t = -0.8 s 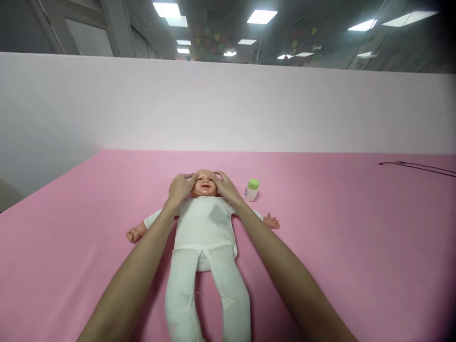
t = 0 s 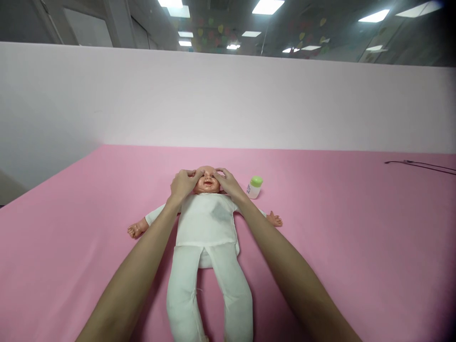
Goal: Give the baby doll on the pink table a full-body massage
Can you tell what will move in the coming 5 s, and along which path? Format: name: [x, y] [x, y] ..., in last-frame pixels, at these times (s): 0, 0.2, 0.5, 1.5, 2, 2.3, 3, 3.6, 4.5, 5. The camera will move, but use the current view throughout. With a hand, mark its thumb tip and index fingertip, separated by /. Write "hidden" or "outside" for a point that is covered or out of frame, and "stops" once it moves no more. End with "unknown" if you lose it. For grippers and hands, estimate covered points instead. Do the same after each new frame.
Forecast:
left hand: [202, 170]/[197, 184] [203, 170]/[202, 175] [207, 190]/[207, 169] [206, 183]/[204, 172] [198, 182]/[202, 169] [187, 203]/[190, 180] [154, 227]/[150, 221] [168, 199]/[166, 194] [170, 202]/[171, 198] [183, 215]/[193, 210]
right hand: [214, 171]/[212, 171] [214, 172]/[211, 172] [211, 189]/[208, 172] [209, 192]/[207, 171] [217, 188]/[209, 169] [227, 196]/[224, 179] [273, 235]/[269, 222] [258, 191]/[257, 183] [243, 202]/[242, 199] [234, 219]/[224, 211]

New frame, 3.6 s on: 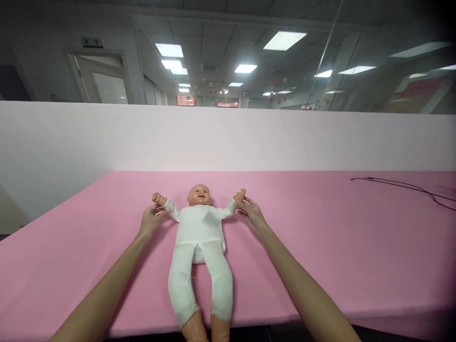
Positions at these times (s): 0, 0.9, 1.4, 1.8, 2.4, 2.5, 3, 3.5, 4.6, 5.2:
left hand: [170, 209]/[168, 206] [171, 211]/[172, 209] [181, 220]/[189, 217] [172, 211]/[172, 210] [182, 220]/[188, 215] [177, 216]/[180, 210] [180, 220]/[185, 215] [166, 209]/[165, 210] [177, 217]/[181, 212] [164, 209]/[161, 211]
right hand: [237, 200]/[238, 195] [227, 209]/[227, 208] [221, 222]/[213, 217] [224, 213]/[223, 212] [215, 224]/[212, 216] [219, 218]/[219, 210] [217, 224]/[215, 215] [225, 212]/[226, 212] [218, 224]/[216, 214] [228, 209]/[229, 212]

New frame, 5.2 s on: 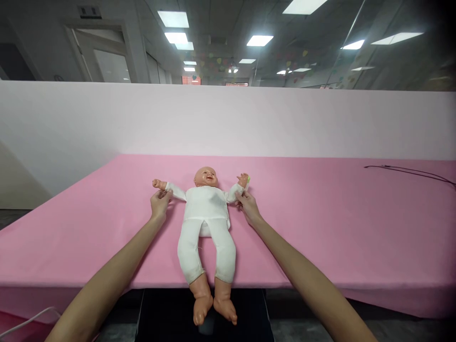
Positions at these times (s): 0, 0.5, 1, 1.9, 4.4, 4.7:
left hand: [173, 190]/[170, 192] [188, 199]/[190, 189] [167, 191]/[160, 188] [225, 170]/[231, 178] [207, 144]/[233, 142] unknown
right hand: [234, 191]/[235, 194] [223, 208]/[222, 196] [252, 185]/[256, 188] [252, 190]/[250, 182] [215, 163]/[223, 136] unknown

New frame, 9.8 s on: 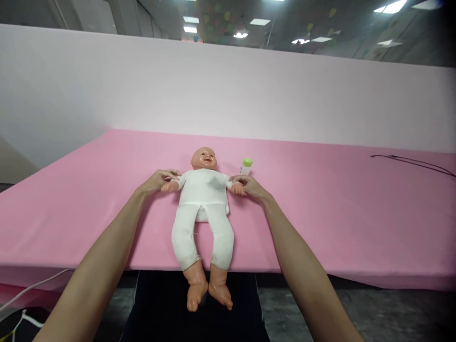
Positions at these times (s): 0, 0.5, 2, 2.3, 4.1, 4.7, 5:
left hand: [177, 186]/[178, 181] [184, 168]/[184, 170] [181, 187]/[181, 183] [184, 181]/[184, 172] [179, 186]/[178, 181] [172, 168]/[158, 158] [166, 170]/[140, 155]
right hand: [233, 191]/[231, 184] [228, 174]/[230, 180] [232, 188]/[230, 185] [231, 186]/[228, 180] [230, 188]/[229, 182] [246, 167]/[247, 166] [249, 174]/[257, 175]

